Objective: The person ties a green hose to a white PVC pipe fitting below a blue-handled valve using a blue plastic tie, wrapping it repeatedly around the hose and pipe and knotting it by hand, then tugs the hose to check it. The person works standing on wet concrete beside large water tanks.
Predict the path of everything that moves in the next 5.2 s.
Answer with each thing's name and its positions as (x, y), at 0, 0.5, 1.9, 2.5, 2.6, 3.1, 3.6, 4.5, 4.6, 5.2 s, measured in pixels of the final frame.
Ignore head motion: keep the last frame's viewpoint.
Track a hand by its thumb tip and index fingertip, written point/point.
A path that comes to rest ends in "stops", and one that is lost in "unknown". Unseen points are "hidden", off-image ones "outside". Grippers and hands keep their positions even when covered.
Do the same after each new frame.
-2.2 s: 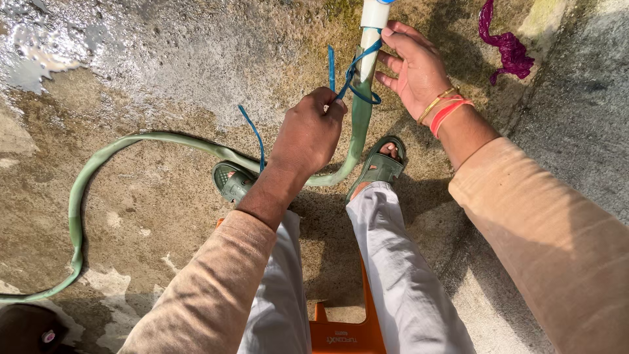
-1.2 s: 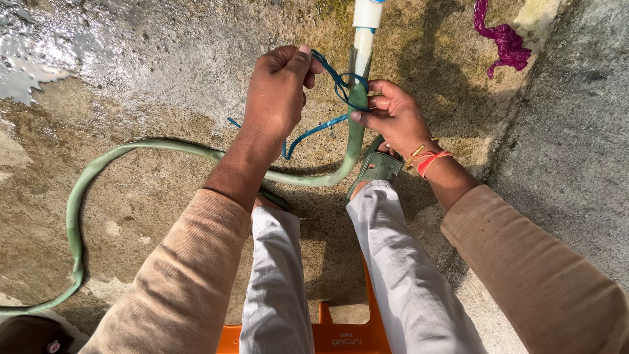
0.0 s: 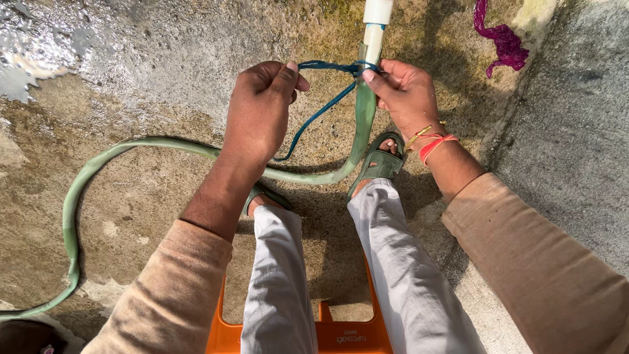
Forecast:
blue plastic tie: (346, 73) (371, 90) (331, 87) (323, 74) (329, 74) (319, 67) (311, 61) (347, 77) (352, 84) (358, 87)
left hand: (290, 65)/(304, 95) (386, 121)/(383, 135) (313, 33)/(295, 88) outside/(276, 39) (290, 3)/(283, 38) (283, 11)/(277, 40) (305, 58)/(294, 74) (299, 69)/(306, 78) (301, 64)/(306, 74) (299, 44)/(299, 62)
right hand: (367, 74)/(363, 67) (377, 67)/(372, 92) (369, 109)/(390, 84) (365, 89)/(373, 92) (361, 92)/(373, 91) (321, 63)/(325, 83) (328, 62)/(321, 82) (349, 58)/(344, 62) (353, 50)/(339, 45) (370, 29)/(364, 42)

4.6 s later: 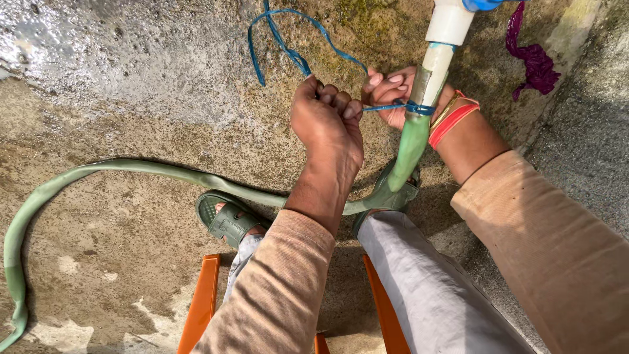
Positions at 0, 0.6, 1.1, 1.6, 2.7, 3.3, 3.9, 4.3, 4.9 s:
blue plastic tie: (371, 106) (383, 112) (374, 100) (393, 102) (360, 121) (333, 129) (322, 127) (382, 83) (374, 44)
left hand: (310, 79)/(317, 92) (318, 60)/(318, 84) (285, 47)/(290, 74) (272, 67)/(287, 116) (347, 117)/(357, 142) (348, 146)/(335, 143) (368, 86)/(370, 102) (374, 71)/(341, 96) (368, 35)/(348, 57)
right hand: (375, 67)/(357, 60) (395, 42)/(387, 58) (449, 35)/(449, 62) (408, 105)/(409, 117) (415, 85)/(395, 93) (393, 99)/(387, 105) (390, 115)/(398, 138) (405, 222)/(411, 209) (327, 227)/(331, 216)

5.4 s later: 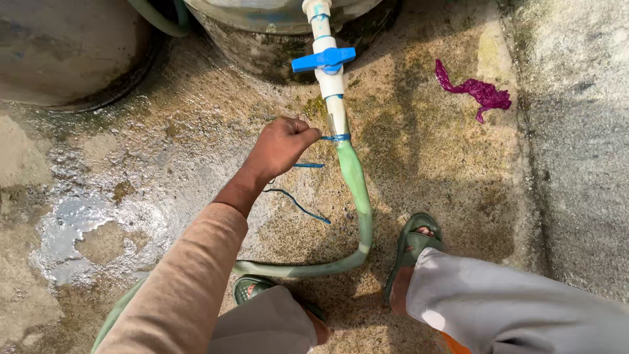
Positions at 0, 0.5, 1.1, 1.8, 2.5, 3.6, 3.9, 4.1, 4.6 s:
blue plastic tie: (324, 140) (312, 137) (334, 141) (340, 150) (354, 140) (348, 139) (354, 132) (349, 133) (355, 133)
left hand: (317, 131)/(306, 147) (320, 92)/(300, 119) (317, 74)/(323, 113) (320, 103)/(319, 120) (335, 104)/(332, 119) (340, 146)/(344, 131) (343, 144)/(335, 139) (340, 144)/(333, 139) (339, 140)/(331, 137)
right hand: (361, 286)/(362, 279) (354, 174)/(371, 166) (317, 92)/(328, 108) (332, 114)/(341, 123) (363, 141)/(349, 128) (352, 141)/(352, 111) (368, 101)/(361, 96) (345, 136)/(341, 107) (362, 144)/(351, 126)

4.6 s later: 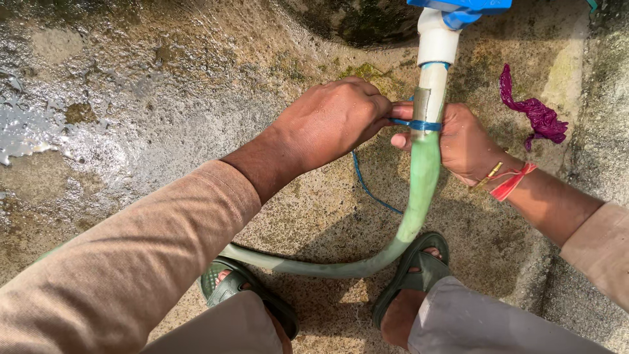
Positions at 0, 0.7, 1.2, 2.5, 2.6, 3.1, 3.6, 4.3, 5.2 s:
blue plastic tie: (401, 122) (405, 126) (398, 130) (428, 123) (434, 123) (446, 82) (362, 91) (383, 110) (418, 52)
left hand: (386, 125)/(374, 120) (398, 104)/(358, 122) (357, 110)/(353, 99) (407, 60)/(396, 127) (420, 60)/(404, 126) (441, 156)/(427, 137) (397, 98)/(369, 142) (372, 39)/(371, 88) outside
right hand: (400, 138)/(392, 112) (407, 102)/(407, 116) (411, 121)/(418, 132) (485, 113)/(484, 122) (495, 93)/(495, 109) (389, 54)/(398, 74) outside (417, 111)/(410, 140) (467, 64)/(429, 78)

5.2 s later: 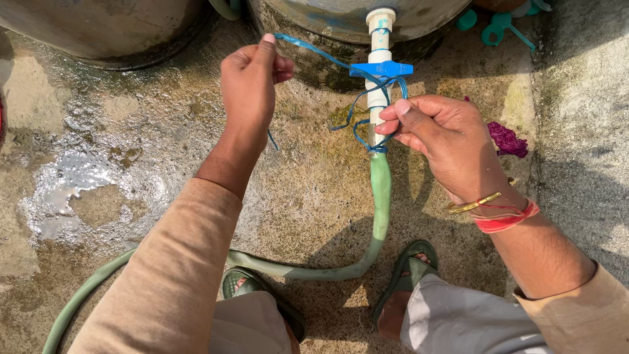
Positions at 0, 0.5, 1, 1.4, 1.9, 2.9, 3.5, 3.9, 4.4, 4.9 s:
blue plastic tie: (374, 98) (362, 139) (368, 132) (357, 129) (548, 104) (380, 90) (337, 107) (313, 128) (343, 142) (342, 124)
left hand: (265, 34)/(280, 65) (323, 134)/(326, 107) (362, 136)/(353, 119) (300, 115)/(319, 114) (529, 184)/(551, 158) (395, 115)/(388, 152) (346, 95)/(360, 137) (321, 112)/(337, 137) (348, 128)/(359, 148) (355, 122)/(354, 145)
right hand: (401, 105)/(382, 115) (402, 158)/(403, 121) (384, 123)/(374, 121) (395, 159)/(382, 134) (453, 73)/(435, 123) (394, 147)/(410, 63) (392, 172)/(383, 165) (391, 177)/(382, 170) (388, 150)/(374, 157) (354, 143)/(356, 154)

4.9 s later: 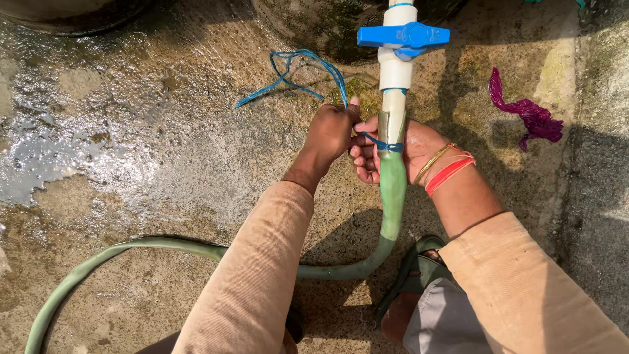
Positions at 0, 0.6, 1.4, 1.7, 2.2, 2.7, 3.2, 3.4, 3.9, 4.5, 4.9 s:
blue plastic tie: (344, 103) (338, 88) (417, 118) (438, 94) (413, 79) (365, 62) (365, 79) (332, 85) (323, 115) (337, 125) (337, 129)
left hand: (358, 100)/(357, 127) (357, 84)/(349, 119) (401, 147)/(388, 145) (410, 142)/(398, 144) (358, 78)/(362, 95) (335, 21)/(361, 61) (316, 19)/(344, 65) (266, 42)/(293, 65) (271, 108)/(288, 114) (303, 112)/(318, 120) (307, 125)/(322, 132)
right hand: (358, 127)/(360, 141) (356, 88)/(355, 95) (468, 81)/(474, 101) (481, 73)/(480, 98) (426, 58)/(434, 105) (346, 128)/(365, 150) (413, 142)/(407, 105) (432, 143)/(429, 129) (441, 133)/(431, 129) (309, 123)/(315, 146) (316, 137)/(318, 144)

